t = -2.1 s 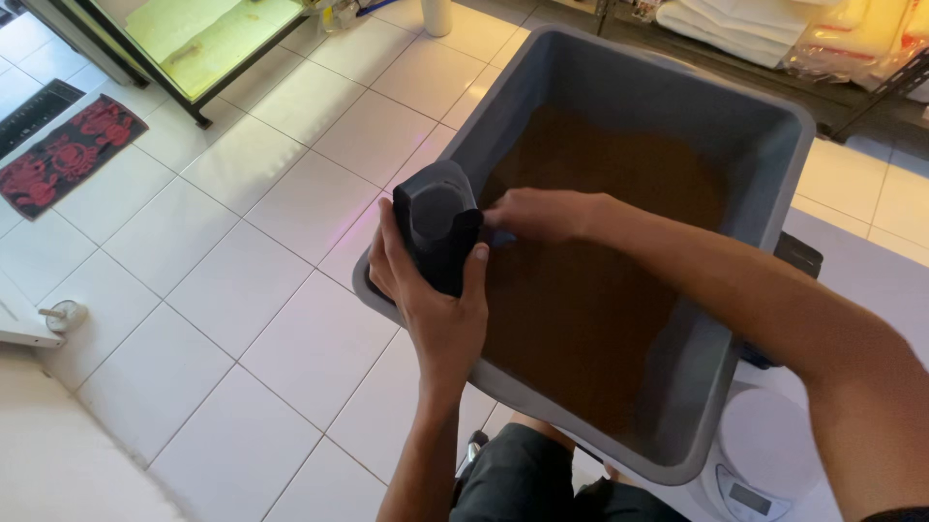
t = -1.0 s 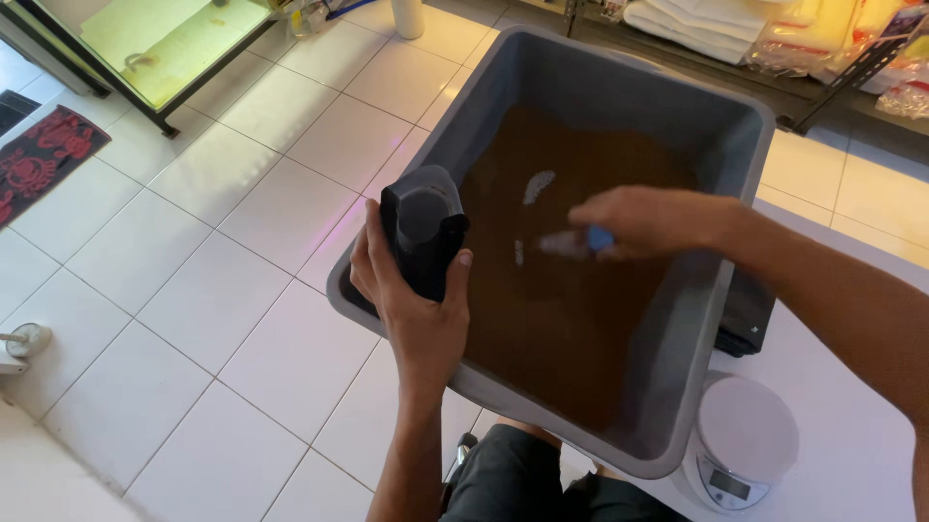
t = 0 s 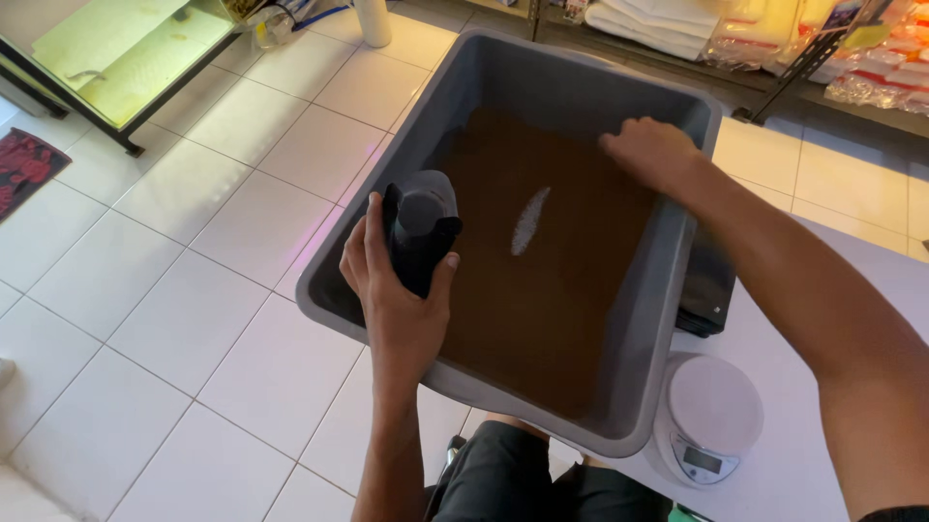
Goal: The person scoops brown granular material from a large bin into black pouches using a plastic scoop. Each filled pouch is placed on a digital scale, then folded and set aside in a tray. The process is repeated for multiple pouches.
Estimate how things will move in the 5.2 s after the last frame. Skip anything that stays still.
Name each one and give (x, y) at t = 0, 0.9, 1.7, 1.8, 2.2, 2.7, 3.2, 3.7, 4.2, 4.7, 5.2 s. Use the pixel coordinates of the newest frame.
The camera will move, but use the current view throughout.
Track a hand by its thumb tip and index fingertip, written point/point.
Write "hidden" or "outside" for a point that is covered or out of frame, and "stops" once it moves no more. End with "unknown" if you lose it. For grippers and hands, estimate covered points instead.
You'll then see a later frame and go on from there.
black stand-up pouch: (421, 232) (424, 232) (442, 231) (459, 241) (500, 260) (484, 248) (478, 245) (495, 264) (481, 246) (492, 251) (480, 245)
clear plastic bottle scoop with blue cap: (576, 211) (619, 229) (554, 316) (554, 321) (620, 230) (598, 206) (573, 282) (548, 221) (537, 330) (598, 204) (564, 242)
left hand: (453, 256)/(371, 196) (458, 258)/(378, 197) (471, 262)/(398, 192) (486, 275)/(420, 197) (506, 300)/(476, 212) (495, 285)/(446, 204) (497, 283)/(440, 200) (506, 301)/(469, 213) (496, 283)/(445, 204) (503, 292)/(462, 208) (493, 282)/(443, 203)
right hand: (617, 154)/(616, 146) (623, 242)/(624, 226) (568, 329)/(554, 314) (568, 336)/(556, 322) (671, 221)/(644, 206) (639, 220)/(612, 192) (587, 284)/(580, 274) (598, 234)/(568, 203) (555, 350)/(534, 330) (648, 189)/(626, 172) (578, 253)/(571, 224)

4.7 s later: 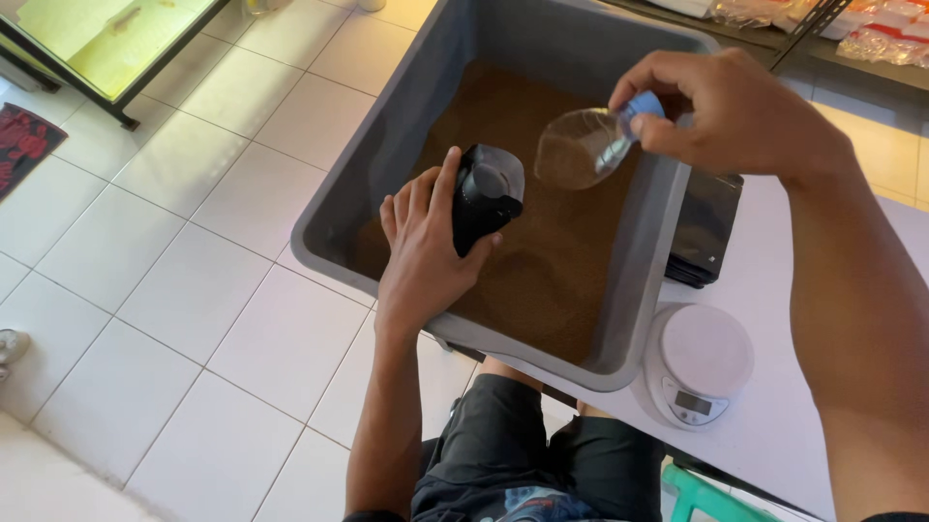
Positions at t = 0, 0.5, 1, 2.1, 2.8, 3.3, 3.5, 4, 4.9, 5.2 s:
clear plastic bottle scoop with blue cap: (592, 144) (558, 188) (579, 199) (543, 236) (551, 118) (525, 279) (549, 231) (564, 133) (551, 252) (607, 150)
left hand: (497, 237)/(455, 152) (487, 228)/(436, 147) (493, 233)/(438, 147) (494, 232)/(438, 147) (487, 230)/(438, 151) (490, 231)/(433, 148) (491, 229)/(436, 148) (493, 234)/(451, 152) (492, 231)/(438, 147) (489, 231)/(444, 147)
right hand: (642, 125)/(620, 110) (572, 198)/(566, 170) (591, 185)/(580, 175) (546, 236)/(549, 233) (602, 120)/(574, 93) (521, 292)/(529, 284) (564, 244)/(556, 226) (616, 121)/(591, 100) (556, 258)/(554, 251) (659, 130)/(635, 121)

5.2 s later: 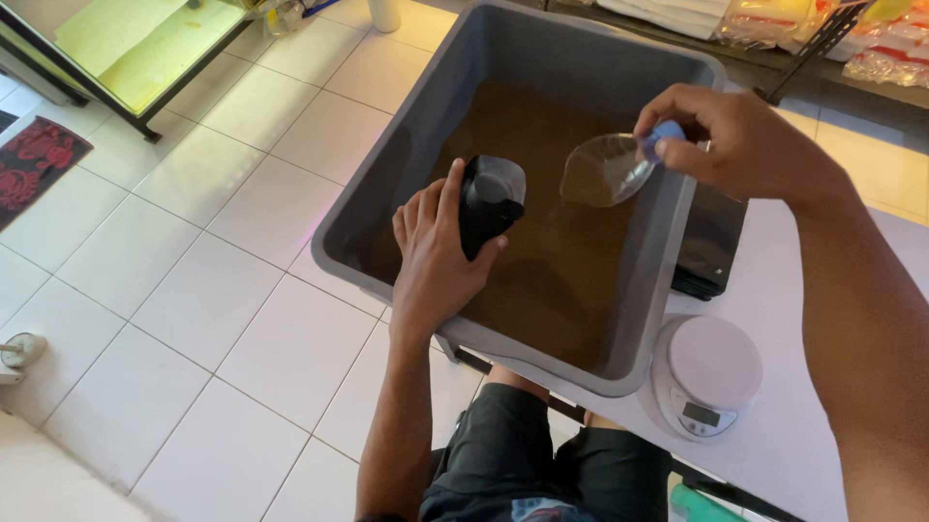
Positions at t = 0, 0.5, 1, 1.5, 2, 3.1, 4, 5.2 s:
clear plastic bottle scoop with blue cap: (615, 165) (554, 151) (545, 290) (608, 161) (577, 129) (546, 155) (564, 248) (536, 272)
right hand: (666, 146)/(642, 138) (602, 165)/(574, 141) (539, 304)/(550, 301) (658, 140)/(633, 130) (619, 140)/(602, 111) (596, 154)/(569, 130) (570, 245)/(563, 240) (535, 279)/(537, 264)

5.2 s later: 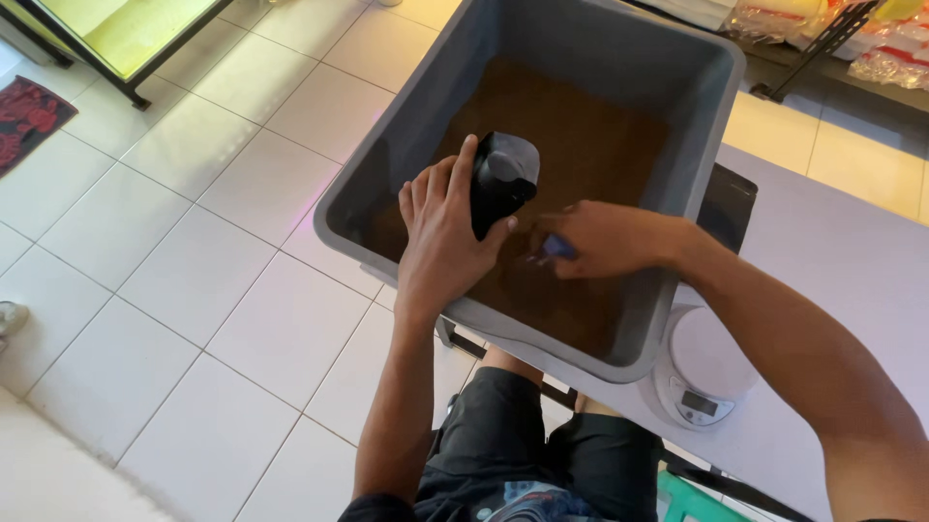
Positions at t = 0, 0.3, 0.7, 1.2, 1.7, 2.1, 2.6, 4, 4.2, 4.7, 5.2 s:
clear plastic bottle scoop with blue cap: (543, 254) (604, 180) (564, 133) (551, 258) (615, 157) (568, 125) (544, 274) (543, 270) (577, 225) (579, 123) (569, 242)
right hand: (542, 260)/(543, 245) (641, 169)/(624, 157) (615, 138)/(590, 109) (562, 283)/(546, 270) (666, 136)/(641, 127) (614, 134)/(589, 107) (535, 286)/(540, 282) (551, 273)/(540, 263) (588, 220)/(582, 218) (632, 125)/(611, 98) (577, 259)/(561, 248)

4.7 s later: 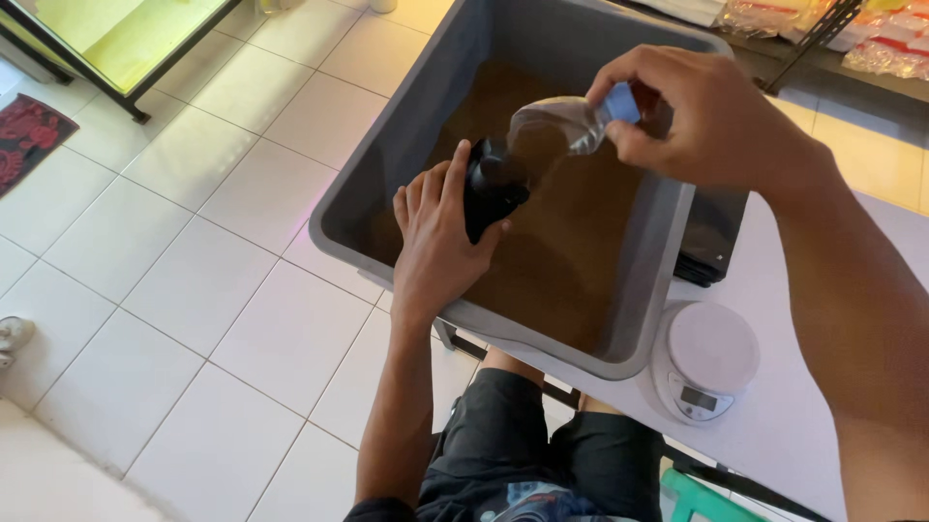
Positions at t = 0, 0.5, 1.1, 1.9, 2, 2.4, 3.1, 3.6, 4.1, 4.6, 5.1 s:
black stand-up pouch: (495, 188) (495, 186) (496, 187) (496, 187) (494, 187) (497, 187) (481, 179) (474, 178) (495, 187) (480, 178) (525, 168)
clear plastic bottle scoop with blue cap: (568, 126) (563, 244) (615, 146) (568, 247) (551, 283) (601, 188) (574, 156) (559, 259) (592, 123) (574, 168) (558, 243)
left hand: (505, 224)/(465, 146) (505, 221)/(463, 144) (506, 223)/(466, 144) (506, 223)/(465, 144) (507, 225)/(462, 143) (507, 223)/(464, 145) (490, 209)/(454, 145) (490, 204)/(441, 142) (505, 223)/(464, 145) (495, 209)/(449, 140) (546, 180)/(479, 110)
right hand: (619, 126)/(598, 101) (572, 260)/(556, 250) (668, 128)/(643, 118) (578, 255)/(569, 232) (555, 291)/(554, 274) (635, 171)/(616, 165) (612, 170)/(594, 143) (562, 272)/(561, 266) (659, 111)/(630, 91) (600, 198)/(579, 160) (545, 245)/(552, 225)

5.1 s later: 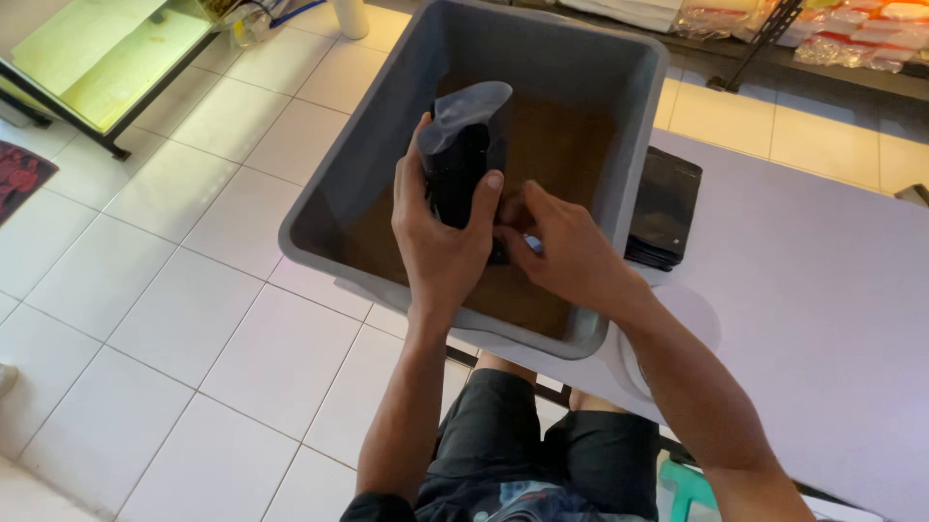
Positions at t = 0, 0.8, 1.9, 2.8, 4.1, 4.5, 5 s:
black stand-up pouch: (464, 162) (805, 267) (843, 410) (743, 305) (707, 314) (707, 314) (728, 317)
clear plastic bottle scoop with blue cap: (524, 239) (513, 223) stops
left hand: (485, 172)/(418, 112) (758, 251)/(767, 233) (779, 401)/(825, 375) (684, 318)/(698, 298) (623, 319)/(635, 300) (626, 321)/(632, 296) (676, 311)/(679, 303)
right hand: (501, 237)/(506, 218) (835, 307)/(828, 306) (821, 441)/(826, 441) (749, 345)/(755, 341) (746, 364)/(742, 351) (741, 364)/(742, 350) (740, 347)/(741, 346)

